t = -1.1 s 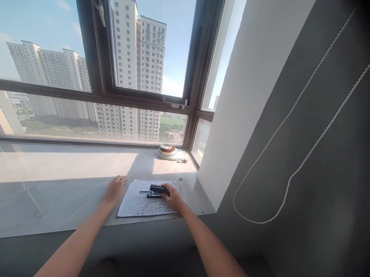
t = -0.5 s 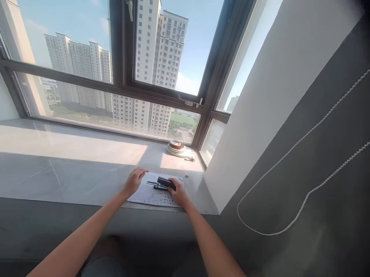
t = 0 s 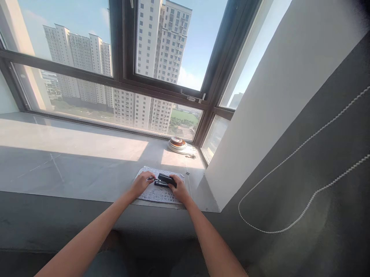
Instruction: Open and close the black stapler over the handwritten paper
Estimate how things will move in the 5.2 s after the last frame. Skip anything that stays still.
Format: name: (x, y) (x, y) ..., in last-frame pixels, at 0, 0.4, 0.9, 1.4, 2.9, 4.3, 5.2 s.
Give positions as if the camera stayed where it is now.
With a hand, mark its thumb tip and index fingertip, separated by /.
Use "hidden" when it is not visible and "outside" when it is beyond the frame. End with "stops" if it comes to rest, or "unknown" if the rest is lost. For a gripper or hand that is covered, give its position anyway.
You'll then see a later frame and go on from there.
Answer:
left hand: (154, 180)/(155, 179) (156, 180)/(156, 178) (156, 178)/(156, 179) (151, 171)/(151, 173) (151, 174)/(153, 171) (154, 180)/(156, 177) (152, 187)/(157, 173)

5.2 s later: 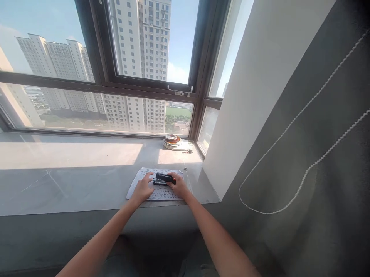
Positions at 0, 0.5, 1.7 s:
black stapler: (164, 179) (164, 181) (180, 184)
right hand: (168, 183)/(166, 176) (167, 184)/(166, 177) (179, 178)/(176, 180)

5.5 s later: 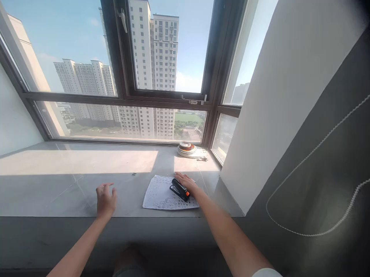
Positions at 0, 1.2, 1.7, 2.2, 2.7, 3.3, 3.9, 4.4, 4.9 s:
left hand: (115, 186)/(116, 184) (160, 196)/(161, 190) (158, 195)/(161, 191) (164, 195)/(164, 183) (165, 194)/(164, 184) (164, 193)/(164, 185) (164, 193)/(162, 183) (165, 193)/(162, 182) unknown
right hand: (178, 180)/(173, 177) (185, 192)/(182, 185) (189, 191)/(181, 183) (189, 189)/(187, 187) (187, 191)/(184, 183) (187, 191)/(184, 183) (189, 191)/(184, 185) (185, 196)/(183, 187) (188, 192)/(183, 186)

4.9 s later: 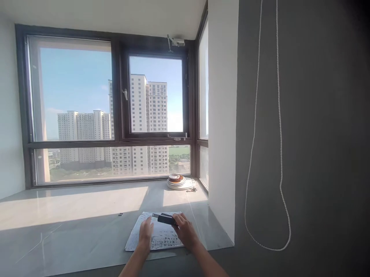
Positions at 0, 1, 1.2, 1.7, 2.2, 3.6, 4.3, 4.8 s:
right hand: (176, 227)/(170, 219) (174, 227)/(167, 222) (175, 226)/(171, 219) (173, 228)/(175, 225) (172, 231)/(167, 223) (205, 217)/(201, 213) (201, 221)/(198, 216) (202, 221)/(197, 216)

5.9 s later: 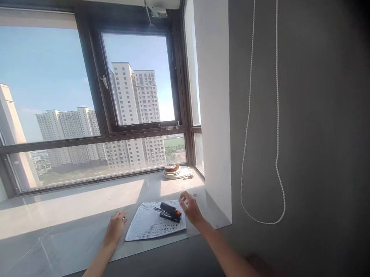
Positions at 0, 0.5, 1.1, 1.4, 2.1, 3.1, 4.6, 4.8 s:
black stapler: (170, 212) (169, 208) (172, 208) (171, 211) (172, 212) (170, 212) (191, 206) (197, 203)
left hand: (126, 216)/(130, 213) (128, 210)/(129, 214) (158, 211)/(160, 207) (158, 211)/(160, 210) (162, 214)/(162, 214) (160, 217)/(161, 212) (163, 218)/(164, 207) (163, 218)/(164, 207)
right hand: (181, 202)/(179, 200) (174, 216)/(172, 206) (176, 213)/(174, 203) (176, 213)/(173, 204) (176, 214)/(173, 204) (177, 213)/(172, 206) (194, 210)/(192, 202) (201, 207)/(199, 199)

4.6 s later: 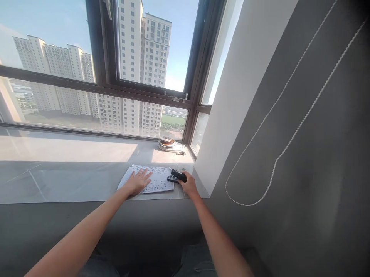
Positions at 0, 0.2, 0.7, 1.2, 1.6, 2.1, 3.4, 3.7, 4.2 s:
left hand: (149, 181)/(152, 173) (150, 180)/(152, 173) (150, 180)/(152, 172) (149, 181)/(152, 173) (150, 181)/(152, 173) (150, 181)/(152, 173) (94, 180)/(91, 176) (94, 180)/(91, 175) (87, 175)/(93, 175)
right hand: (179, 181)/(180, 174) (186, 180)/(186, 173) (181, 182)/(179, 175) (175, 183)/(172, 170) (175, 186)/(165, 176) (184, 178)/(181, 167) (189, 169)/(186, 167) (184, 175)/(180, 172) (151, 171)/(149, 172)

